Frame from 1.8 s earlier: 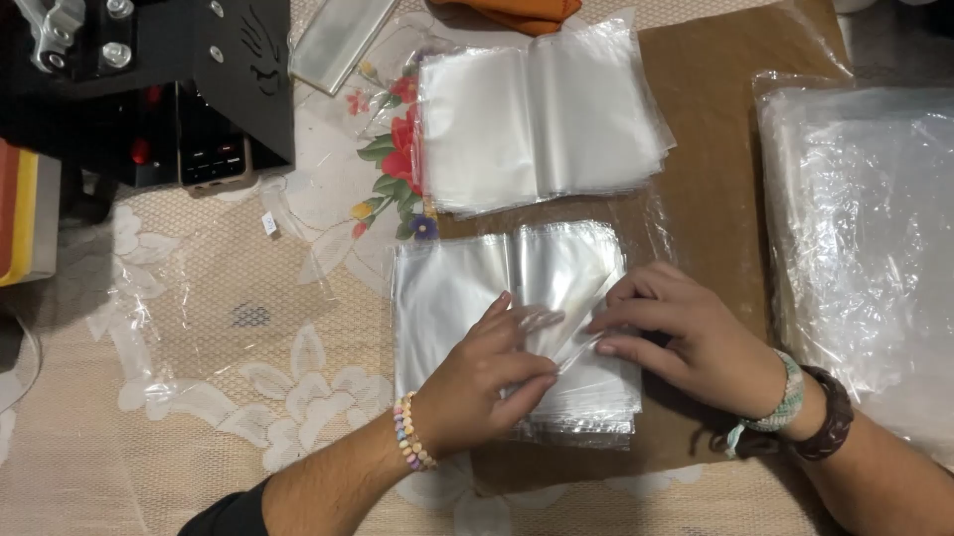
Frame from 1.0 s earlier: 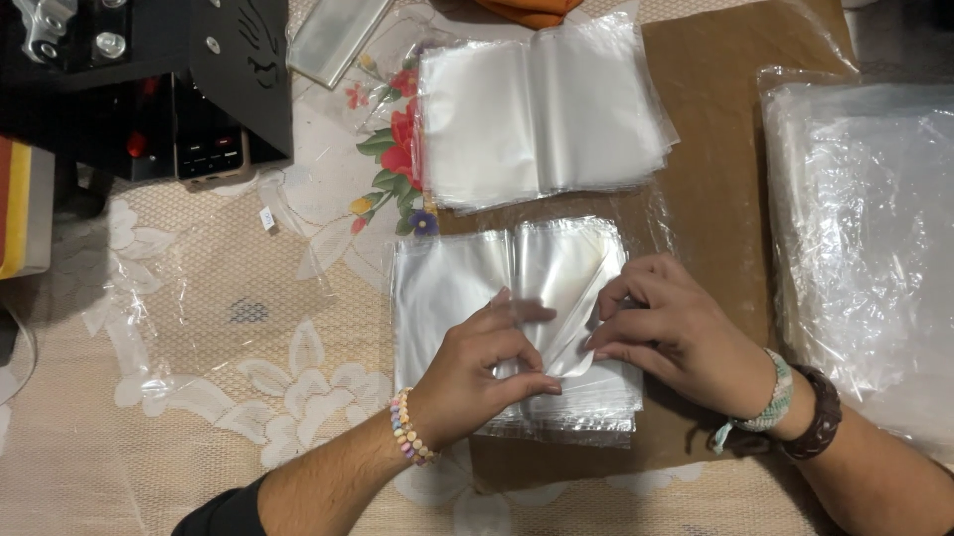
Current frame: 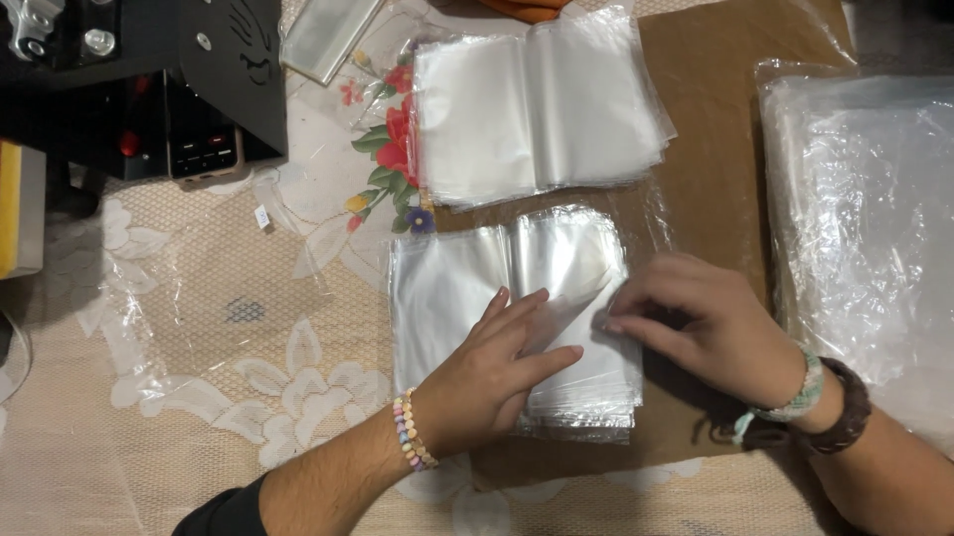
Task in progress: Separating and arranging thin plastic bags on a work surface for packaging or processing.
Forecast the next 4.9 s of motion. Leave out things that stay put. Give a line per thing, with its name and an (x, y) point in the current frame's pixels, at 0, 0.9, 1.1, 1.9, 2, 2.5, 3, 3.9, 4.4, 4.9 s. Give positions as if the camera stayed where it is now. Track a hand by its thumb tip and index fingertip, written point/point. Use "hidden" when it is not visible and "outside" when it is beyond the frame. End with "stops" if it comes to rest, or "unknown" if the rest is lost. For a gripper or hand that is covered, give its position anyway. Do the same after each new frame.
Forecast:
left hand: (517, 369)/(575, 352) (559, 383)/(561, 355) (549, 367)/(541, 369) (556, 383)/(549, 371) (551, 371)/(548, 368) (553, 377)/(542, 371) (554, 377)/(540, 371) (526, 372)/(571, 347) (524, 370)/(560, 345) (545, 372)/(555, 361)
right hand: (610, 335)/(616, 319) (597, 352)/(588, 334) (621, 312)/(618, 300) (596, 362)/(584, 347) (600, 357)/(582, 322) (597, 376)/(590, 341) (596, 381)/(597, 348) (607, 326)/(618, 310) (604, 390)/(589, 360) (598, 355)/(591, 336)

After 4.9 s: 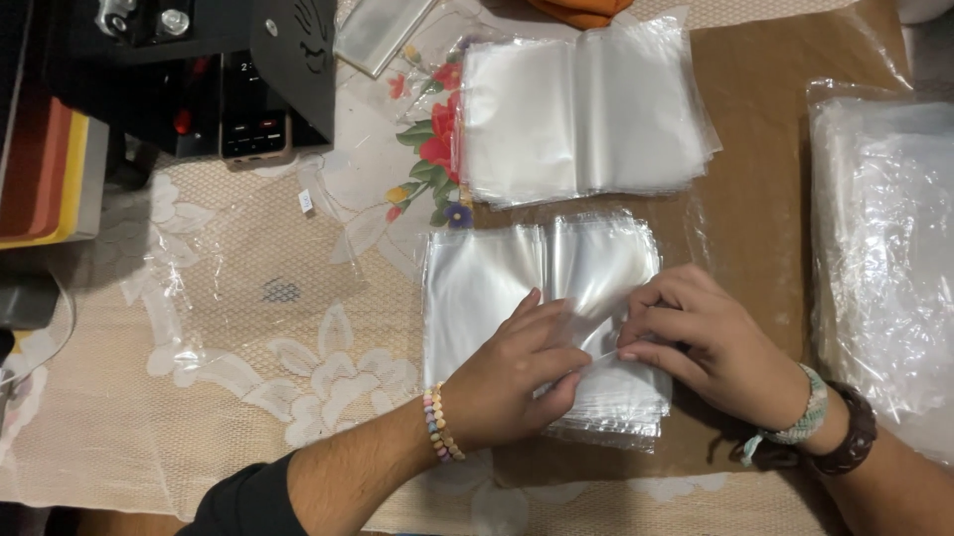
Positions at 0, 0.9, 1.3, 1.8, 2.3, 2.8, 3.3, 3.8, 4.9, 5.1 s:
bunch of clear plastic bags: (541, 314) (543, 308) (542, 309) (543, 307) (539, 307) (492, 57) (566, 111) (577, 113) stops
left hand: (575, 374)/(586, 365) (543, 360)/(603, 335) (592, 411)/(585, 363) (576, 359)/(568, 354) (581, 362)/(563, 391) (624, 449)/(644, 438) (600, 409)/(602, 342) (599, 431)/(592, 312) (586, 391)/(593, 369) (593, 417)/(592, 362)
right hand: (630, 361)/(623, 342) (633, 394)/(623, 365) (632, 369)/(610, 349) (661, 309)/(655, 322) (610, 298)/(631, 317) (606, 77)/(573, 34) (636, 98)/(651, 77) (640, 405)/(601, 346) (643, 406)/(629, 373) (632, 387)/(627, 374)

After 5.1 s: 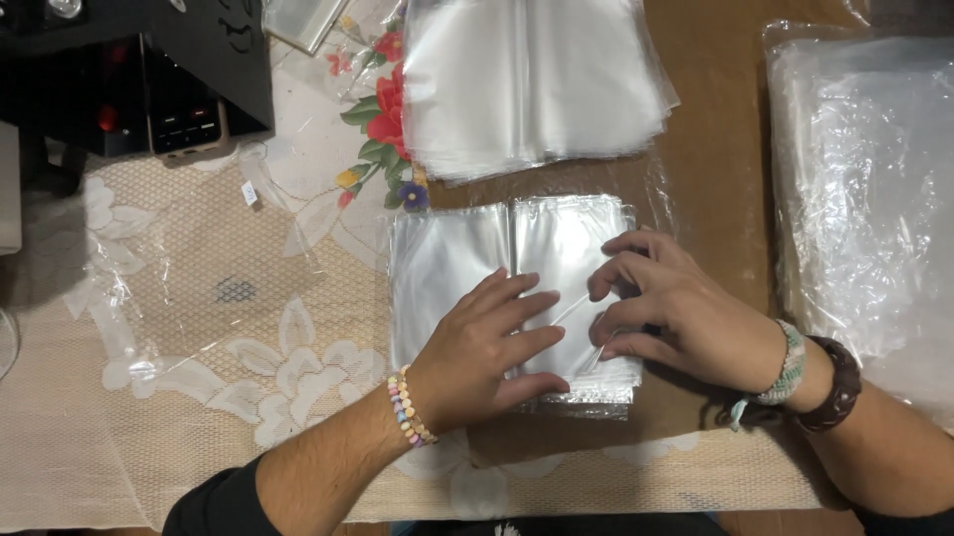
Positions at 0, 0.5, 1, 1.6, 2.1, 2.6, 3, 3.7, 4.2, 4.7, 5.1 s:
left hand: (564, 389)/(560, 334) (564, 376)/(561, 333) (530, 328)/(553, 280) (564, 380)/(555, 334) (566, 389)/(559, 335) (556, 353)/(557, 337) (551, 347)/(540, 342) (525, 320)/(517, 244) (544, 340)/(551, 337) (553, 355)/(530, 351) (560, 372)/(555, 274)
right hand: (602, 356)/(597, 343) (605, 335)/(595, 323) (626, 362)/(593, 323) (608, 341)/(593, 329) (605, 373)/(601, 352) (605, 337)/(590, 320) (600, 354)/(596, 296) (600, 338)/(602, 304) (600, 329)/(609, 295) (598, 348)/(601, 319) (607, 320)/(593, 305)

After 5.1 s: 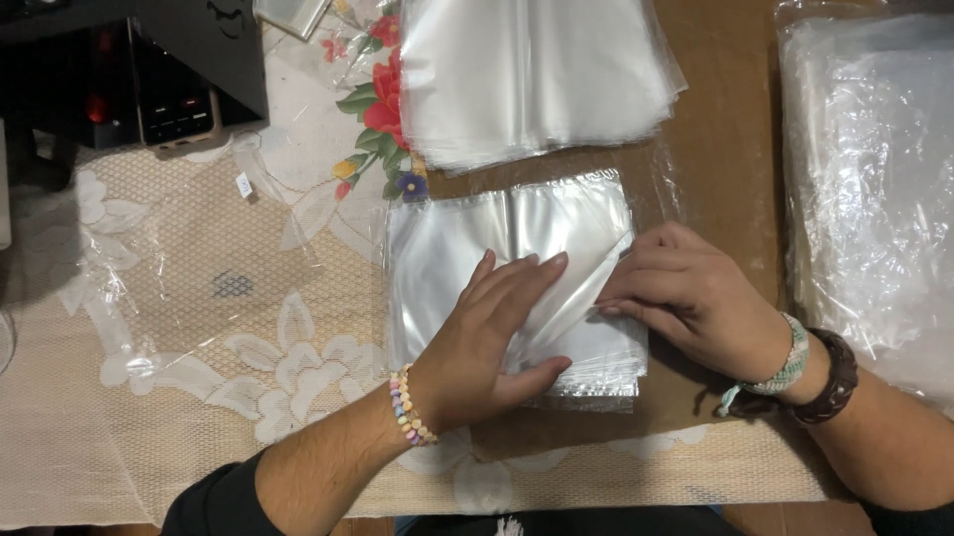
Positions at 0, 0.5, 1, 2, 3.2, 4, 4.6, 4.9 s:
left hand: (566, 366)/(560, 266) (547, 355)/(591, 328) (568, 377)/(569, 315) (564, 366)/(570, 322) (517, 322)/(564, 305) (527, 316)/(541, 273) (573, 382)/(559, 324) (546, 334)/(537, 331)
right hand: (613, 312)/(599, 297) (617, 287)/(639, 273) (618, 353)/(611, 321) (617, 346)/(609, 323) (613, 348)/(598, 319) (639, 323)/(619, 303) (614, 320)/(601, 303) (668, 258)/(656, 254)

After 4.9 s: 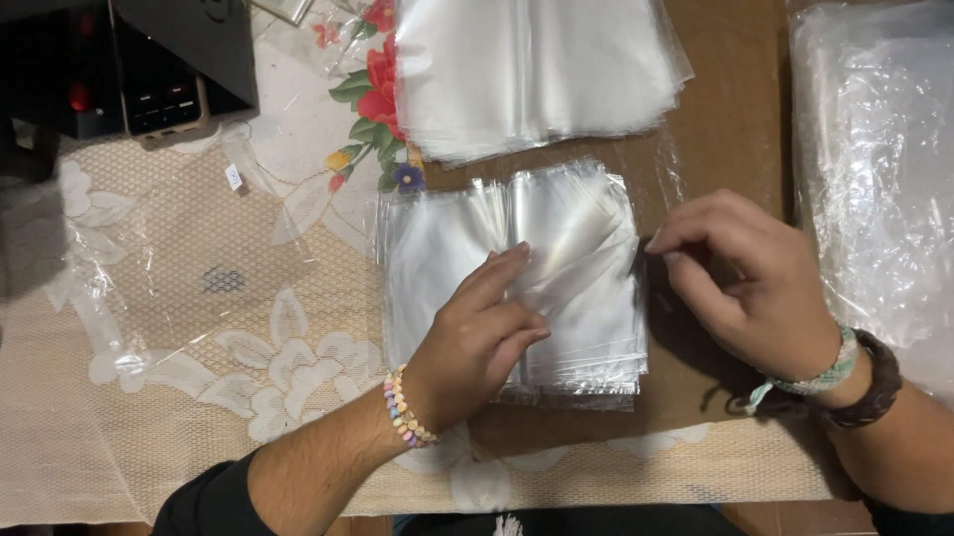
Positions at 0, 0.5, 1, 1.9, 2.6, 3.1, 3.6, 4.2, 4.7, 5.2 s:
bunch of clear plastic bags: (507, 274) (508, 274) (508, 272) (506, 272) (496, 276) (512, 19) (528, 52) stops
left hand: (546, 329)/(536, 326) (519, 316)/(563, 298) (570, 371)/(558, 311) (549, 329)/(556, 314) (602, 423)/(587, 316) (469, 306)/(357, 218) (547, 350)/(537, 285) (569, 391)/(569, 288) (532, 312)/(529, 231) (565, 389)/(563, 326)
right hand: (672, 251)/(659, 247) (606, 346)/(587, 313) (606, 330)/(578, 319) (617, 333)/(629, 320) (579, 261)/(559, 249) (600, 14)/(617, 15) (643, 74)/outside (615, 357)/(603, 334) (635, 305)/(638, 298) (613, 345)/(601, 323)

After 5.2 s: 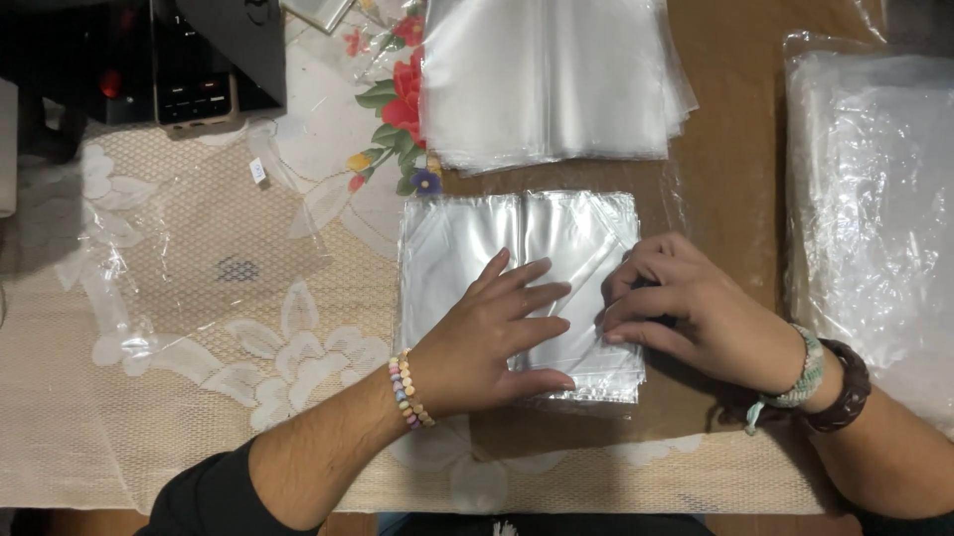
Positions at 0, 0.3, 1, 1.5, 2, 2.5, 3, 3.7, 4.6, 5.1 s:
left hand: (566, 389)/(567, 330) (550, 340)/(559, 333) (568, 392)/(570, 326) (534, 321)/(547, 264) (569, 393)/(557, 346) (525, 315)/(554, 261) (569, 388)/(567, 329) (541, 330)/(539, 331) (559, 362)/(584, 305) (559, 354)/(570, 320)
right hand: (614, 349)/(603, 328) (645, 291)/(647, 270) (620, 331)/(607, 312) (628, 362)/(600, 314) (617, 332)/(604, 313) (628, 358)/(599, 314) (611, 341)/(603, 326) (623, 356)/(602, 345) (614, 344)/(577, 307) (626, 363)/(604, 322)

